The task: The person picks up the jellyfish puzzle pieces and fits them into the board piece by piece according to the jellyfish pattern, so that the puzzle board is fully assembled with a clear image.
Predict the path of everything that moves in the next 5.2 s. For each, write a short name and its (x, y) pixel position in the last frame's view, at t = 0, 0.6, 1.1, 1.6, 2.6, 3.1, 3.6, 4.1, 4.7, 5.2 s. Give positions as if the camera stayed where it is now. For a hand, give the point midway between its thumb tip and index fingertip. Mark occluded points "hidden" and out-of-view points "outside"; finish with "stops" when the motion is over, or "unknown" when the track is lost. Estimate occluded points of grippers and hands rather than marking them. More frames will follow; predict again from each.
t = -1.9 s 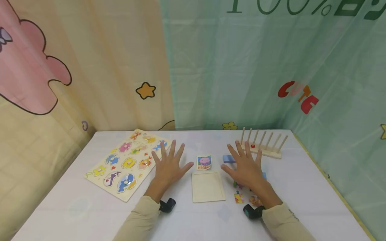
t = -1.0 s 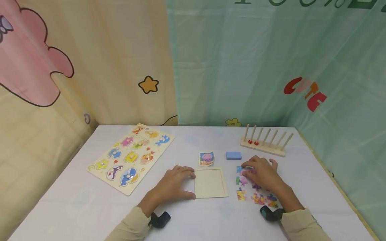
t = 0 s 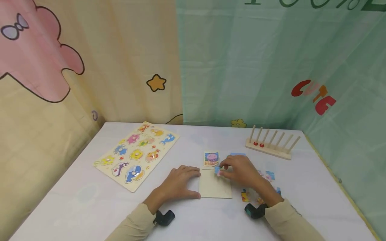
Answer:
blue and pink corner puzzle piece: (218, 171) (205, 174) stops
pink jellyfish head puzzle piece: hidden (256, 173) (256, 173) (256, 173) (256, 173) (256, 173) (254, 171) (227, 168) (212, 174) (213, 174)
right hand: (219, 172) (206, 176) (206, 176) (222, 172) (259, 173) (259, 175) (258, 173) (229, 171) (214, 176) (214, 176)

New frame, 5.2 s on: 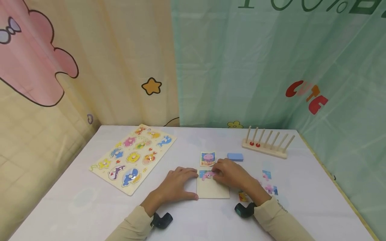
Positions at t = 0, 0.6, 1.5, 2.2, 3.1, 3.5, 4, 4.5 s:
light blue corner puzzle piece: (267, 175) (267, 175) hidden (267, 176) (239, 169) (219, 175) stops
right hand: (211, 177) (211, 177) (226, 172) (269, 177) (240, 171) (220, 177) (220, 176) (217, 176)

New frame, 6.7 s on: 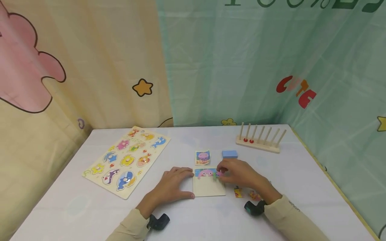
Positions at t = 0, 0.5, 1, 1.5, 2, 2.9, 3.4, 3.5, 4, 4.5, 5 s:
green and pink edge puzzle piece: (218, 174) (201, 180) stops
right hand: (218, 177) (202, 181) (200, 183) (200, 183) (200, 184) (200, 184) (200, 183) (199, 182) (216, 174) (256, 181) (255, 182)

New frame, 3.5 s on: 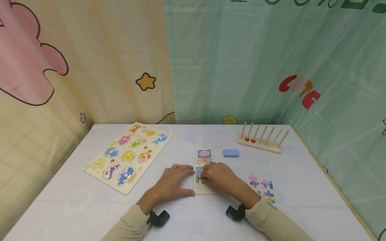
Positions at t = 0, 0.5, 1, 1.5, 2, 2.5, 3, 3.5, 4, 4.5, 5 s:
pink and purple center puzzle piece: (253, 179) (253, 179) (253, 179) (255, 179) (218, 174) (208, 178) stops
right hand: (200, 181) (217, 173) (256, 181) (255, 182) (221, 177) (209, 179) (206, 180) (206, 181) (214, 174) (271, 185) (270, 186)

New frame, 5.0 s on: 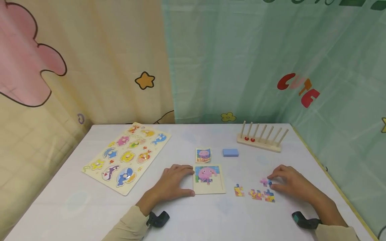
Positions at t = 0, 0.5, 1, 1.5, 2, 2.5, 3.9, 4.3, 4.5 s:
pink and dark blue edge puzzle piece: (266, 182) (266, 181) (245, 172) (216, 177) stops
yellow and orange corner puzzle piece: (239, 191) (239, 191) (239, 191) (239, 191) (239, 191) (239, 191) (237, 190) (208, 187) (201, 186)
right hand: (270, 185) (269, 185) (248, 176) (218, 180) (217, 181) (215, 181) (239, 194) (211, 190) (203, 188)

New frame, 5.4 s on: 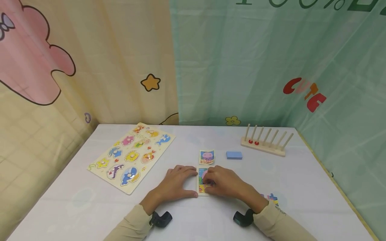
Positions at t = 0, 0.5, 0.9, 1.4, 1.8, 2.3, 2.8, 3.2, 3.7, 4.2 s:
orange and pink edge puzzle piece: hidden hidden hidden hidden hidden (259, 197) (255, 195) (219, 187) (210, 188) (210, 189)
right hand: (204, 188) (203, 189) (203, 189) (203, 189) (227, 186) (263, 201) (257, 197) (223, 189) (212, 189) (209, 191)

